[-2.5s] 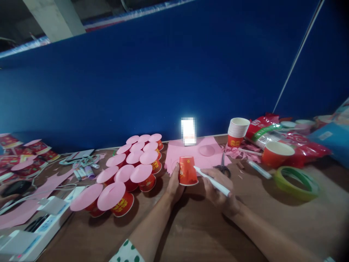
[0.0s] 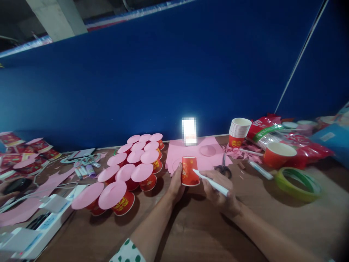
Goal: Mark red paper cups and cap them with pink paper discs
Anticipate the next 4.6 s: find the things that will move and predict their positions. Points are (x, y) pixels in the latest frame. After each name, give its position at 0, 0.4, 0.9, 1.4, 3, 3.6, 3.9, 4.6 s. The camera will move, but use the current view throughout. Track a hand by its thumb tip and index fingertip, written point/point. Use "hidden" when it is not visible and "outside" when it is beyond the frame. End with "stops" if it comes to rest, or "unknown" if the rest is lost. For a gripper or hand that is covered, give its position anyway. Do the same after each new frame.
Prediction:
left hand: (184, 162)/(192, 166) (184, 162)/(193, 165) (184, 162)/(193, 165) (184, 162)/(193, 166) (187, 166)/(189, 174) (187, 165)/(195, 167) stops

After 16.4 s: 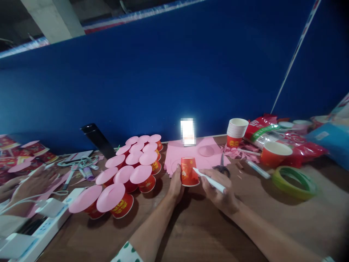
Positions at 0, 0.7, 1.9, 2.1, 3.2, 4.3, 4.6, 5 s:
red paper cup: (189, 172) (190, 173) (183, 166) (184, 166) (186, 164) (190, 165) (188, 165) (186, 164)
white marker pen: (210, 180) (210, 182) (206, 173) stops
left hand: (183, 162)/(192, 169) (187, 163)/(191, 169) (178, 163)/(185, 160) unknown
right hand: (204, 178)/(199, 174) (204, 180)/(198, 175) (198, 176)/(199, 163) (194, 177)/(197, 163) (196, 176)/(197, 163) (200, 174)/(199, 162) (200, 175)/(198, 163) (199, 175)/(196, 163)

